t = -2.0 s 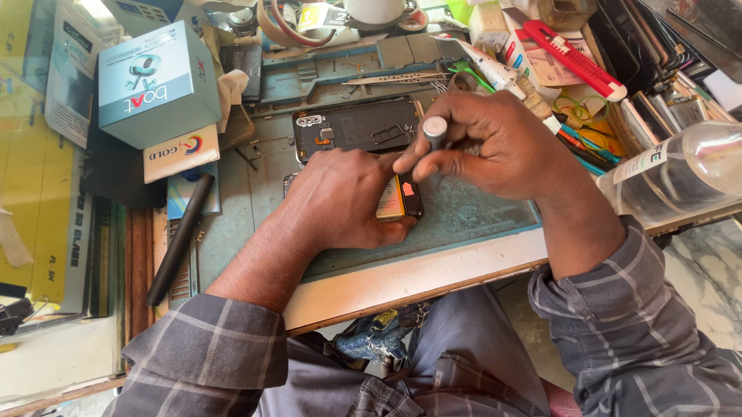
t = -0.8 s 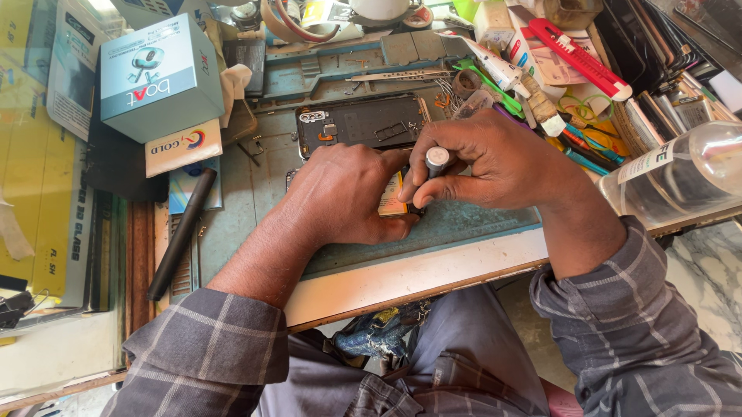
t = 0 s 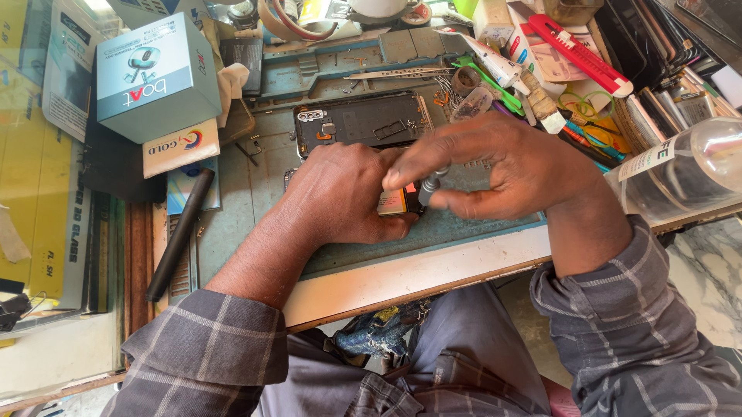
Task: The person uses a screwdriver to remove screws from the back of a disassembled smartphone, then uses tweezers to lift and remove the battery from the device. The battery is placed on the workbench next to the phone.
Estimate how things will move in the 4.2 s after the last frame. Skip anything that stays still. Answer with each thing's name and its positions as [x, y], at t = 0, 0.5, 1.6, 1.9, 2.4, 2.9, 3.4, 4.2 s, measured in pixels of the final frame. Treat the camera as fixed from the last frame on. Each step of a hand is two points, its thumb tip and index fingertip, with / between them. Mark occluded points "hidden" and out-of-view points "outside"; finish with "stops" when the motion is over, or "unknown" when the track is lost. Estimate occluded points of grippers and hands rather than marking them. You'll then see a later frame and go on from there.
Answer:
grey precision screwdriver: [430, 183] [428, 181] [435, 111] [445, 76] [439, 65] [435, 68] [438, 175] [437, 176]
left hand: [407, 226]/[399, 165] [402, 222]/[374, 193] [407, 224]/[404, 157] [412, 221]/[400, 159] [416, 220]/[406, 166] [417, 224]/[379, 180] [401, 233]/[389, 177] [414, 223]/[404, 156]
right hand: [436, 206]/[401, 187] [454, 180]/[388, 173] [431, 141]/[426, 39] [436, 75]/[448, 57] [420, 80]/[447, 37] [425, 70]/[434, 44] [434, 212]/[408, 181] [428, 199]/[422, 181]

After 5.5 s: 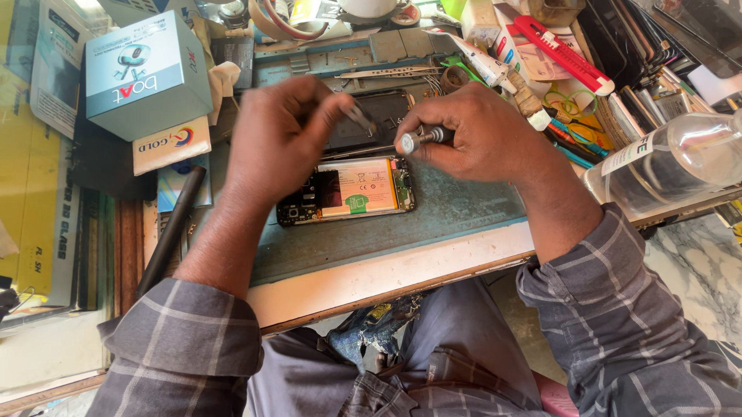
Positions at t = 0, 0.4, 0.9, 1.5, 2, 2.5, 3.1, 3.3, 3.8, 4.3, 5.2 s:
grey precision screwdriver: [429, 137] [435, 117] [431, 120] [419, 176] [429, 170] [447, 134] [349, 65] [352, 70] [358, 105] [357, 115] [364, 118]
opened smartphone with exposed battery: [345, 190] [345, 190] [345, 190] [345, 190] [354, 195] [383, 177] stops
small black phone speaker cover: [359, 118] [324, 101] [333, 114] [322, 108] stops
left hand: [347, 101]/[326, 120] [300, 77]/[283, 102] [310, 99]/[291, 117] [344, 160]/[324, 150] [314, 146]/[279, 145] [307, 186]/[305, 160] [308, 162]/[291, 149] [310, 170]/[284, 153] [313, 186]/[283, 171] stops
right hand: [413, 152]/[403, 140] [426, 126]/[420, 111] [418, 130]/[418, 114] [410, 198]/[409, 191] [424, 193]/[422, 188] [434, 158]/[444, 140] [346, 98]/[349, 52] [345, 98]/[365, 20] [354, 127]/[340, 75] [349, 132]/[336, 89] [344, 141]/[342, 96]

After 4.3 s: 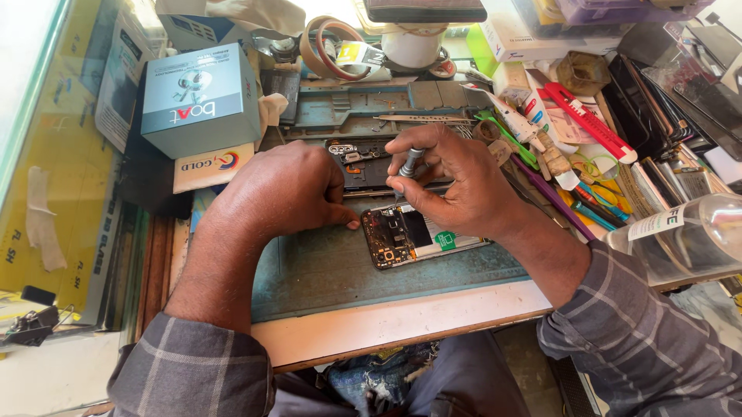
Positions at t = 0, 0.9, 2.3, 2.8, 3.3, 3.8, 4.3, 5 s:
grey precision screwdriver: [408, 170] [416, 175] [406, 176] [405, 176] [402, 174] [443, 115] [464, 102] [428, 149]
right hand: [397, 184]/[394, 146] [394, 193]/[399, 153] [430, 174]/[379, 143] [439, 171]/[380, 139] [403, 191]/[375, 132] [433, 132]/[459, 52] [455, 97]/[465, 82] [413, 169]/[428, 99]

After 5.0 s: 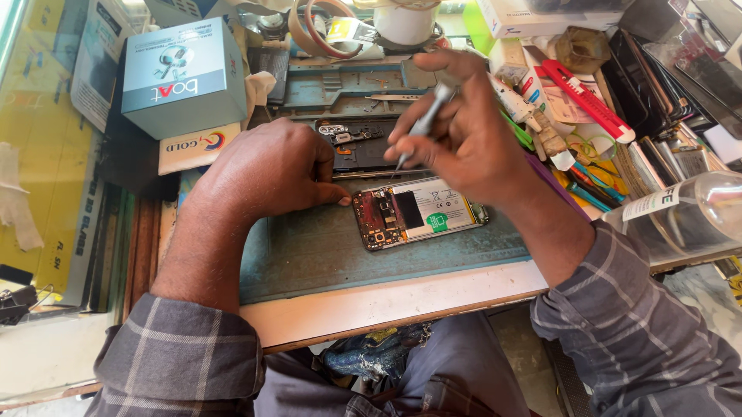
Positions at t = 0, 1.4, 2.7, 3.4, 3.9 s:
grey precision screwdriver: [422, 125] [406, 174] [409, 175] [404, 179] [403, 182]
right hand: [406, 146]/[422, 72] [383, 211]/[381, 152] [391, 205]/[374, 156] [406, 195]/[365, 151] [403, 204]/[362, 157]

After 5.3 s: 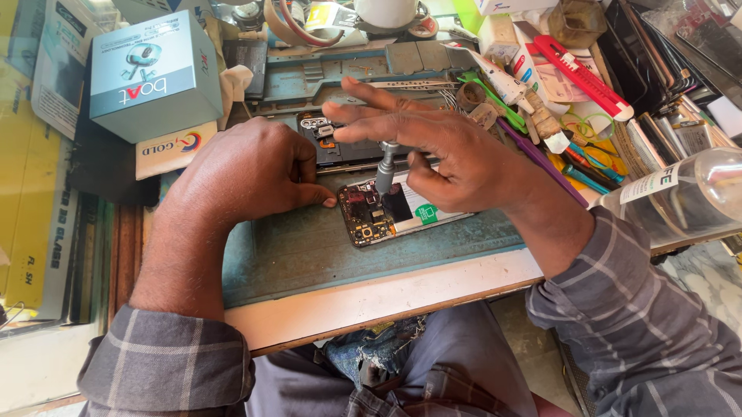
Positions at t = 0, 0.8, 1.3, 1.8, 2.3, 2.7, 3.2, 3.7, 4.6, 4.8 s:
grey precision screwdriver: [386, 169] [386, 168] [388, 164] [384, 162] [426, 73] [433, 66] [402, 122] [385, 190] [389, 208] [390, 208]
left hand: [326, 205]/[300, 187] [327, 205]/[297, 185] [324, 202]/[300, 184] [327, 200]/[299, 180] [322, 189]/[303, 172] [323, 186]/[301, 171] [321, 188]/[299, 172] [324, 194]/[296, 177] [320, 195]/[299, 180] [315, 192]/[301, 180]
right hand: [416, 160]/[334, 138] [422, 168]/[346, 137] [378, 196]/[344, 135] [394, 184]/[346, 107] [415, 99]/[417, 46] [422, 70]/[430, 52] [393, 152]/[387, 83] [379, 219]/[362, 180] [404, 222]/[354, 206] [405, 202]/[344, 203]

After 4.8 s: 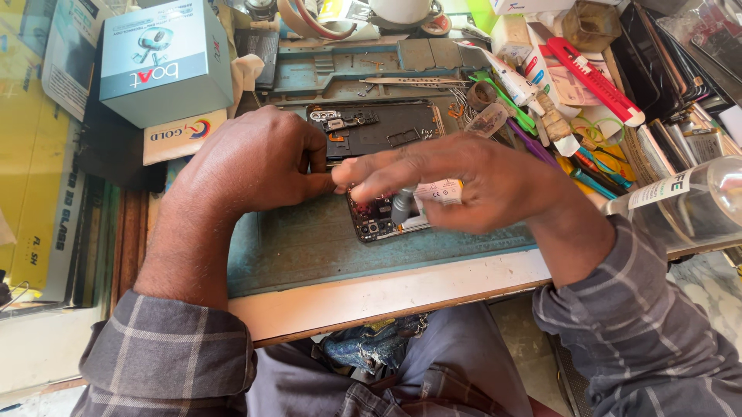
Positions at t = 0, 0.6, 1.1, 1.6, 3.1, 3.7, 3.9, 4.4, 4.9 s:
grey precision screwdriver: [402, 203] [402, 197] [402, 194] [399, 185] [452, 61] [371, 179] [367, 193] [372, 196] [382, 204]
left hand: [324, 185]/[310, 172] [328, 189]/[310, 173] [328, 189]/[310, 173] [324, 189]/[309, 174] [333, 190]/[306, 171] [327, 198]/[309, 174] stops
right hand: [417, 197]/[357, 197] [427, 184]/[356, 184] [426, 184]/[358, 175] [395, 221]/[356, 154] [442, 64]/[444, 53] [370, 202]/[345, 141] [365, 215]/[342, 165] [367, 223]/[344, 173] [375, 242]/[361, 193]

